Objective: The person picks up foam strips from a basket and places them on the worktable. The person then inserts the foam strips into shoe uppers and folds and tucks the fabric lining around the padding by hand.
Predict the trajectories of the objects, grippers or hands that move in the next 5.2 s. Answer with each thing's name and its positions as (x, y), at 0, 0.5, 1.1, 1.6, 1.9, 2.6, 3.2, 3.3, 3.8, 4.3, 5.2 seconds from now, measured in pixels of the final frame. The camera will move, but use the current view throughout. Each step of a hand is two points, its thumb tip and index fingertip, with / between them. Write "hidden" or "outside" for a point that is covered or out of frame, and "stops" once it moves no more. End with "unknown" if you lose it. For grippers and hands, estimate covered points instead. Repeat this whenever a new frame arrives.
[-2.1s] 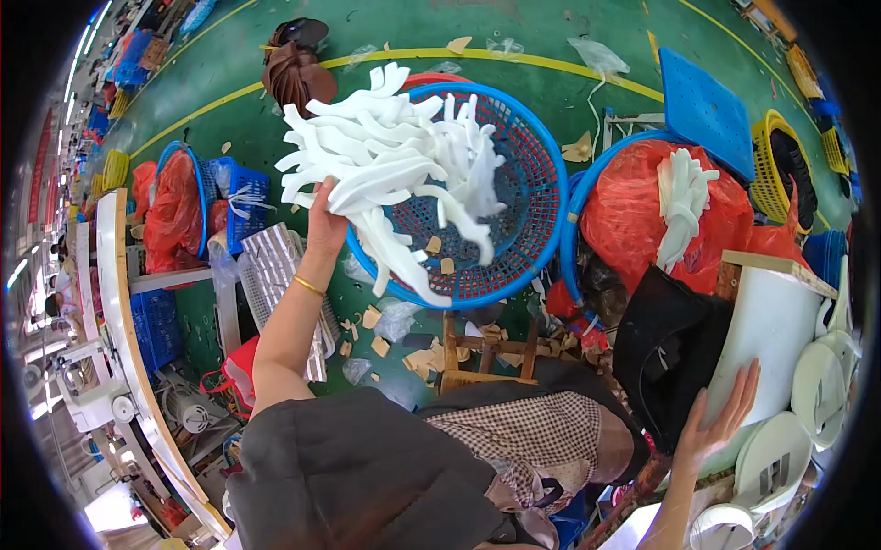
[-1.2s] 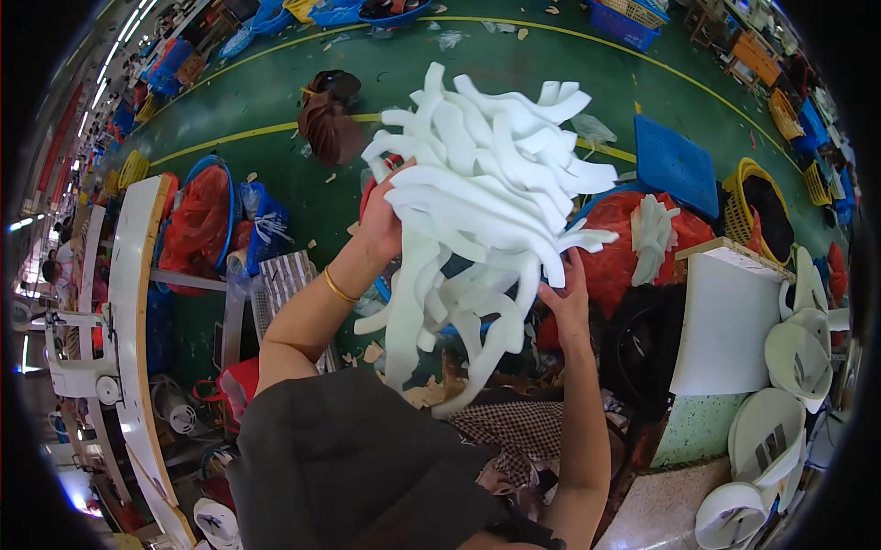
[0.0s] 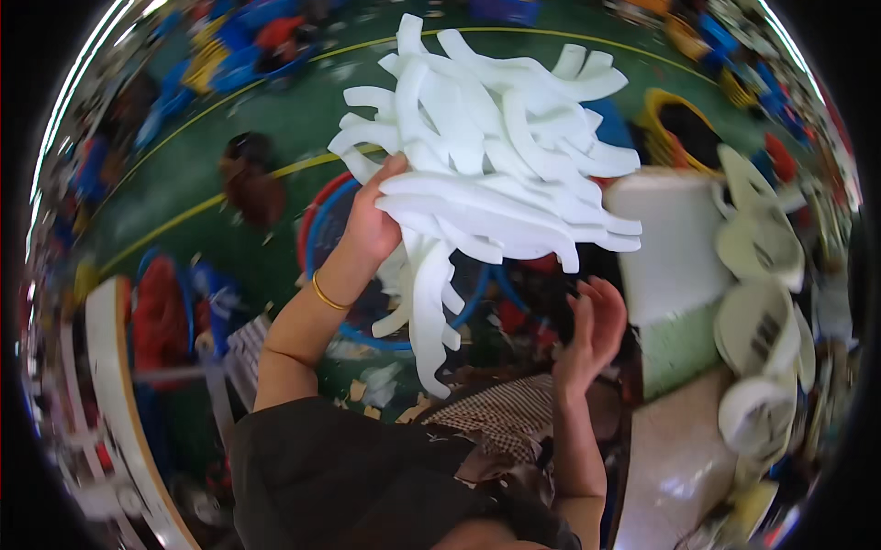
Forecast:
bundle of white foam strips: (489, 165) (740, 403) (349, 160) (397, 209) (416, 236) (355, 303) (711, 436) (744, 470) outside outside outside
left hand: (392, 156)/(420, 145) (728, 340)/(740, 360) (300, 178)/(326, 162) (376, 223)/(380, 225) (423, 301)/(400, 271) (294, 323)/(309, 318) (630, 403)/(661, 390) (680, 444)/(706, 433) (690, 529)/(690, 530) outside outside
right hand: (583, 302)/(599, 283) (689, 503)/(703, 507) (646, 485)/(657, 476) (631, 549)/(648, 529) outside/(613, 537) (578, 429)/(580, 418) (654, 508)/(689, 510) (691, 523)/(717, 533) outside outside unknown

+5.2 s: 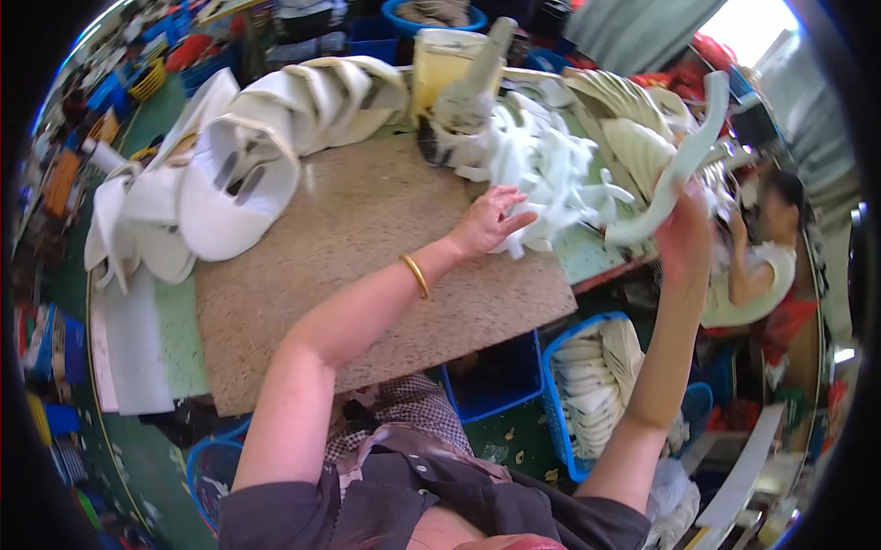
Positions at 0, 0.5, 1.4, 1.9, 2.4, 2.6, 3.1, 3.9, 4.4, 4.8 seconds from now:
curved white foam strip: (684, 165) (498, 294) (548, 332) (538, 334) (503, 349) (313, 411) (338, 326) (339, 310) (347, 366) (345, 377)
white shoe upper: (110, 227) (110, 227) (97, 246) (76, 267) (337, 338) (327, 320) (370, 345) (380, 346) (402, 337) (405, 343)
left hand: (531, 224)/(525, 195) (229, 139)/(235, 126) (141, 179)/(119, 170) (39, 266)/(43, 238) (258, 323)/(243, 294) (307, 271)/(307, 251) (312, 321)/(321, 305) (332, 326)/(337, 297) (363, 308)/(363, 282) (371, 290)/(376, 278)
right hand: (680, 194)/(671, 168) (504, 297)/(501, 276) (565, 322)/(550, 311) (553, 314)/(551, 293) (517, 336)/(518, 306) (341, 387)/(337, 347) (354, 326)/(358, 305) (371, 307)/(376, 291) (389, 303)/(394, 287) (401, 304)/(410, 292)

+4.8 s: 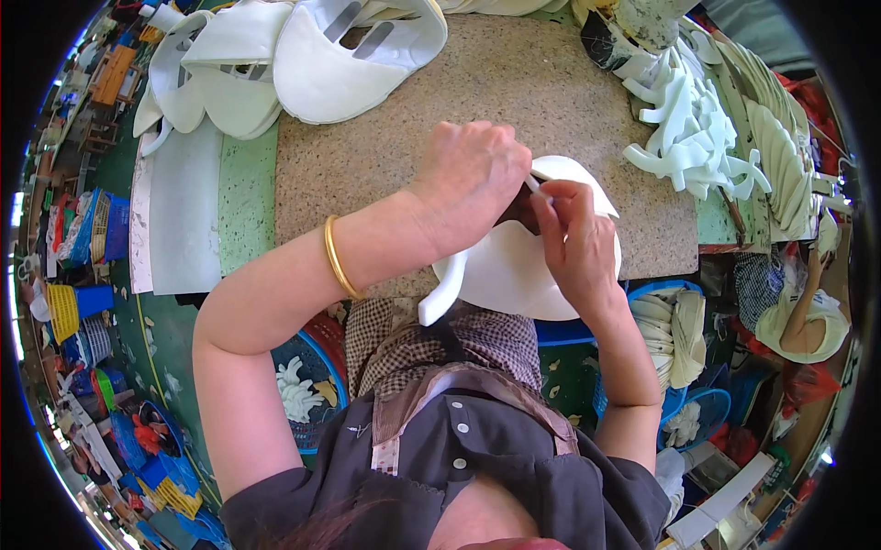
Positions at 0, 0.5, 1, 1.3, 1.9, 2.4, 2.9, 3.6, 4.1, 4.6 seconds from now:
curved white foam strip: (452, 279) (442, 265) (467, 117) (449, 177) (440, 190) (463, 211) hidden hidden hidden hidden
white shoe upper: (530, 247) (531, 243) (464, 242) (434, 261) (427, 274) (444, 291) (606, 378) (593, 330) (570, 327) (568, 340)
left hand: (505, 177)/(512, 164) (530, 160)/(551, 146) (451, 179)/(426, 123) (404, 194)/(441, 151) (432, 219)/(456, 179) (463, 206)/(480, 172) (613, 346)/(652, 316) (568, 371)/(598, 347) (565, 308)/(566, 289) (498, 344)/(506, 328)
right hand: (541, 201)/(555, 189) (579, 168)/(601, 177) (492, 128)/(506, 105) (527, 175)/(510, 156) (504, 185)/(511, 177) (523, 231)/(512, 207) (661, 416)/(652, 333) (618, 397)/(589, 318) (601, 338)/(582, 314) (628, 358)/(601, 329)

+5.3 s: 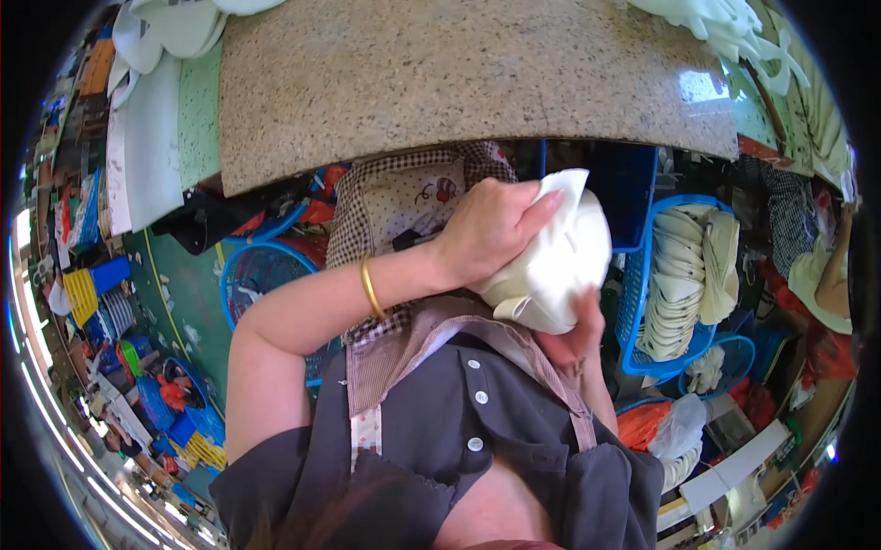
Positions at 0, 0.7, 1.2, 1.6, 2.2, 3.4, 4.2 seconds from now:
white shoe upper: (553, 258) (569, 220) (594, 246) (566, 242) (589, 254) (544, 253) (544, 255)
left hand: (559, 192)/(538, 206) (569, 300)/(559, 274) (582, 258)/(596, 221) (566, 221)/(560, 199) (614, 225)/(619, 220) (548, 250)/(528, 268) (520, 272)/(543, 257)
right hand: (569, 285)/(541, 249) (611, 268)/(588, 237) (605, 286)/(585, 239) (593, 276)/(565, 238) (635, 314)/(603, 255) (595, 302)/(559, 260) (588, 298)/(554, 262)

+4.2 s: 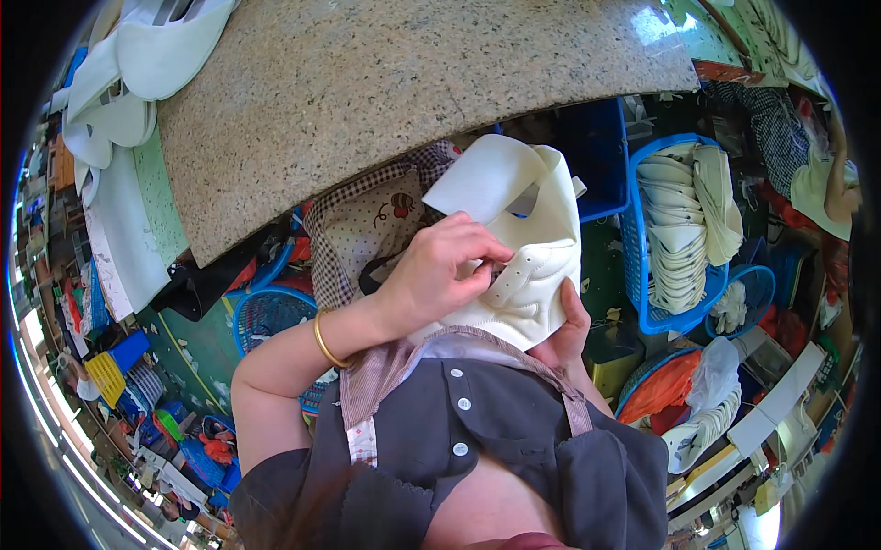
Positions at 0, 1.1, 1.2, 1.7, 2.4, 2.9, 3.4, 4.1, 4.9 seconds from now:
white shoe upper: (512, 247) (496, 248) (494, 245) (496, 247) (523, 249) (512, 234) (507, 251) (486, 243) (485, 245)
left hand: (488, 273)/(507, 252) (496, 302)/(508, 280) (496, 272)/(510, 251) (463, 257)/(466, 235) (517, 290)/(501, 269) (509, 276)/(490, 260) (509, 285)/(508, 237) (472, 321)/(474, 278) (447, 289)/(449, 262)
right hand: (572, 280)/(530, 250) (547, 271)/(529, 249) (543, 273)/(527, 252) (528, 268)/(523, 246) (552, 243)/(547, 213) (546, 253)/(537, 215) (531, 265)/(511, 229) (519, 251)/(513, 217) (494, 235)/(477, 221)

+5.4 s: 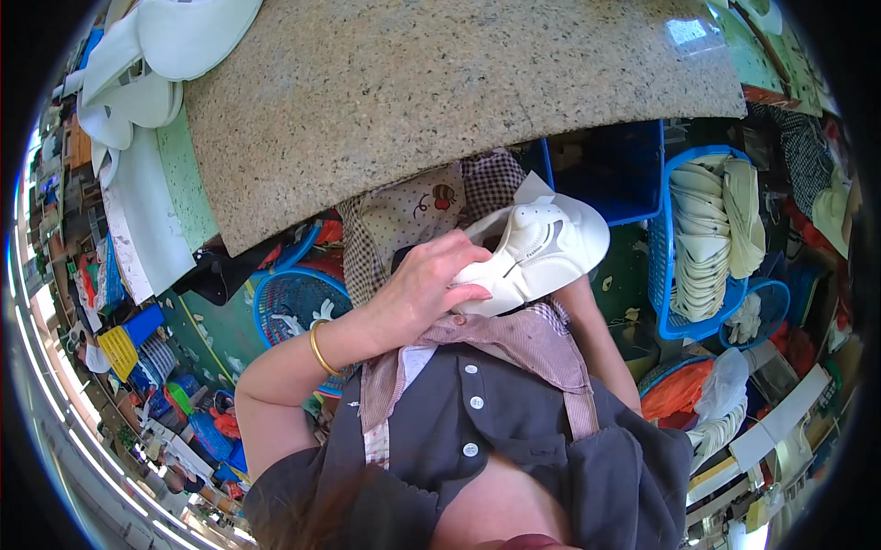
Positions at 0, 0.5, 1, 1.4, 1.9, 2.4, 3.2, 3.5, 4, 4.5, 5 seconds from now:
white shoe upper: (534, 252) (535, 241) (538, 253) (558, 247) (582, 255) (387, 82) (410, 81) (418, 77) (402, 38) outside outside
left hand: (487, 295)/(486, 256) (494, 291)/(495, 263) (508, 312)/(492, 305) (516, 304)/(498, 294) (539, 316)/(531, 292) (405, 176)/(415, 146) (395, 139)/(407, 75) (413, 135)/(437, 84) (528, 147)/(533, 113) (577, 110)/(601, 82) (524, 73)/(527, 27)
right hand: (523, 253)/(533, 216) (547, 262)/(543, 226) (546, 269)/(537, 232) (557, 272)/(555, 231) (580, 296)/(573, 233) (512, 151)/(434, 97) (530, 131)/(489, 105) (507, 154)/(481, 109) (515, 51)/(433, 31) (659, 143)/(654, 110) (589, 55)/(576, 37)

